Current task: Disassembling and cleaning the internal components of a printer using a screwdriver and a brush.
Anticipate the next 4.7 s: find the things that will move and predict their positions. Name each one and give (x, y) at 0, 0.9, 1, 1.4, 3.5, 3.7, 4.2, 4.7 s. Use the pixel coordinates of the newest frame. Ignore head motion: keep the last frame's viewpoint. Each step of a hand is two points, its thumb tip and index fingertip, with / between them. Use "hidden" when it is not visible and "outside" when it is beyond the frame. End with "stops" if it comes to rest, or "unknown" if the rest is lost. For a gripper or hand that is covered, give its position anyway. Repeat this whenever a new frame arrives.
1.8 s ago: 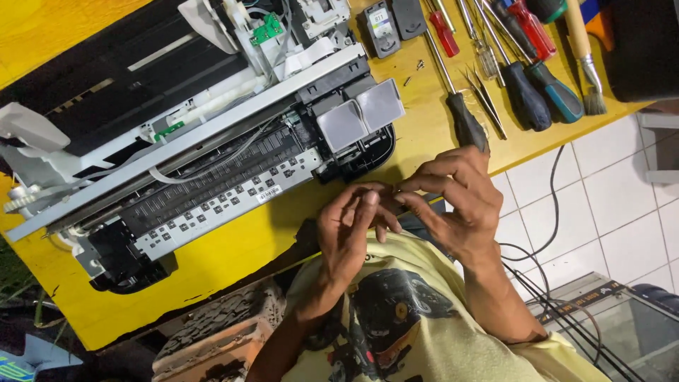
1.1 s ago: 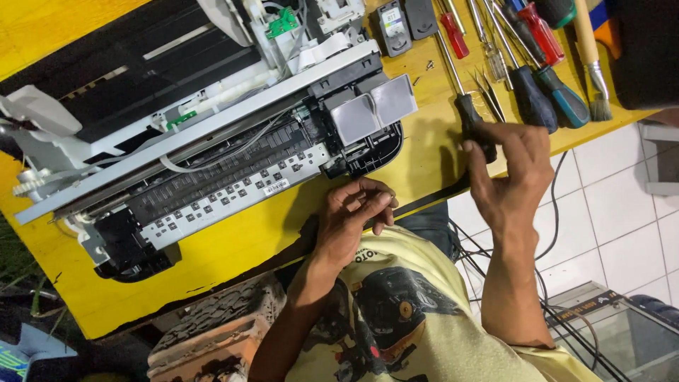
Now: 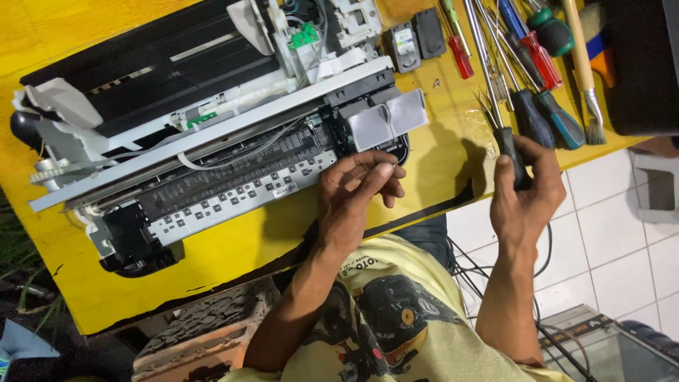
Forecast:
long black-handled screwdriver: (503, 133) hidden hidden hidden (563, 251) (506, 230) (459, 207) (423, 178)
small silver screw: (396, 167) (370, 161) (368, 163) (368, 164) (346, 171) (336, 163) (332, 158) (332, 158)
left hand: (389, 169)/(395, 166) (364, 168)/(373, 157) (363, 169)/(372, 160) (359, 168)/(370, 161) (341, 178)/(351, 169) (339, 174)/(347, 163) (342, 169)/(354, 157) (346, 177)/(361, 168)

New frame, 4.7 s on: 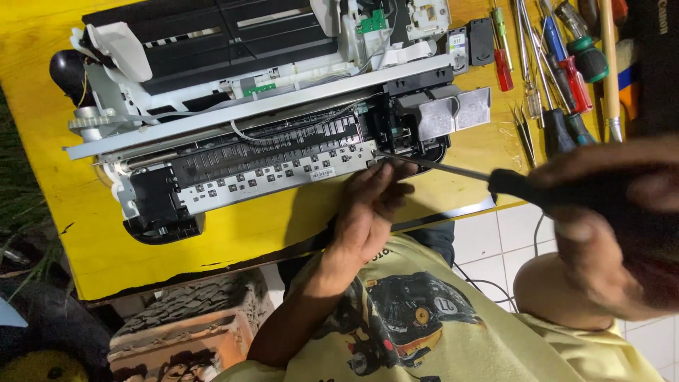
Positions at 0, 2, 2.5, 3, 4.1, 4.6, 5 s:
long black-handled screwdriver: (499, 180) (491, 134) (484, 117) (482, 133) (491, 144) (495, 152) (526, 153)
left hand: (390, 174)/(403, 168) (397, 139)/(408, 132) (401, 137)/(405, 131) (399, 141)/(396, 137) (385, 140)/(398, 134) (390, 145)/(398, 138) (393, 145)/(397, 141)
right hand: (548, 201)/(534, 181) (583, 148)/(573, 7) (542, 102)/outside (543, 183)/(598, 8) (541, 153)/(630, 10) (565, 162)/(544, 45) (569, 197)/(604, 19)

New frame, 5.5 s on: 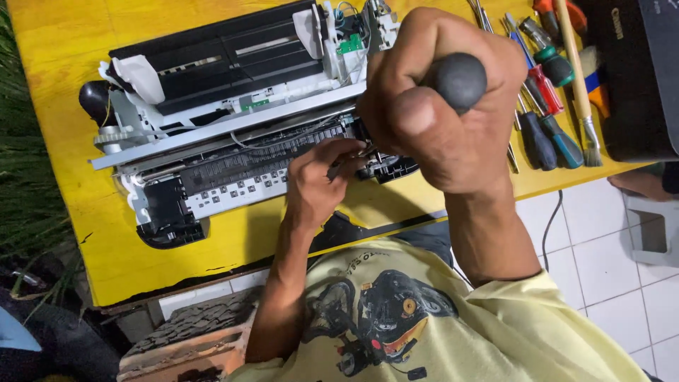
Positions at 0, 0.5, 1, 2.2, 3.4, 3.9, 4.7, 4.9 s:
long black-handled screwdriver: (408, 117) (442, 125) (669, 149) (500, 138) (487, 136) stops
print carriage with grey cartridge covers: (405, 112) (405, 112) (405, 112) (405, 112) (405, 112) (405, 112) (354, 130) (335, 135)
left hand: (362, 160)/(361, 146) (347, 179)/(337, 153) (339, 181)/(342, 162) (350, 177)/(345, 156) (345, 177)/(342, 160) (345, 181)/(341, 160) (341, 179)/(313, 141) (331, 179)/(297, 145)
right hand: (400, 108)/(407, 110) (605, 62)/(521, 99) outside/(633, 170) (478, 166)/(479, 171) (468, 164)/(466, 159) (425, 178)/(428, 165) (371, 175)/(393, 120) (365, 183)/(378, 118)

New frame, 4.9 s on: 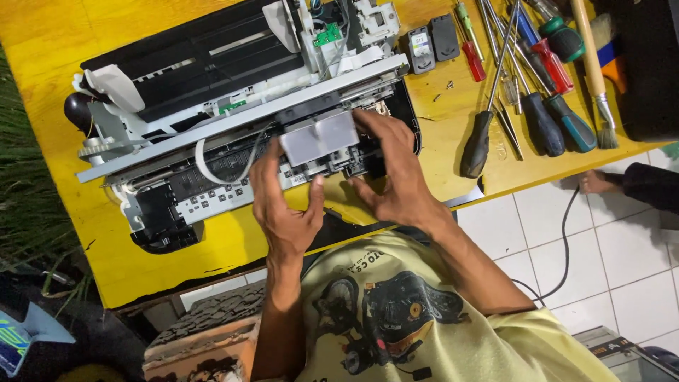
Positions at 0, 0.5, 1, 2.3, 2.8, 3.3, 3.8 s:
print carriage with grey cartridge covers: (316, 132) (193, 175) (128, 199) (114, 200) stops
left hand: (316, 177)/(277, 144) (266, 183)/(190, 191) (192, 191)/(120, 219) (363, 127)/(358, 99) (357, 127)/(354, 102) (352, 127)/(350, 107) (350, 128)/(347, 101)
right hand: (355, 178)/(360, 111) (307, 208)/(250, 136) (425, 184)/(420, 160) (396, 125)/(387, 102) (408, 115)/(400, 90) (404, 113)/(396, 90) (401, 114)/(396, 87)

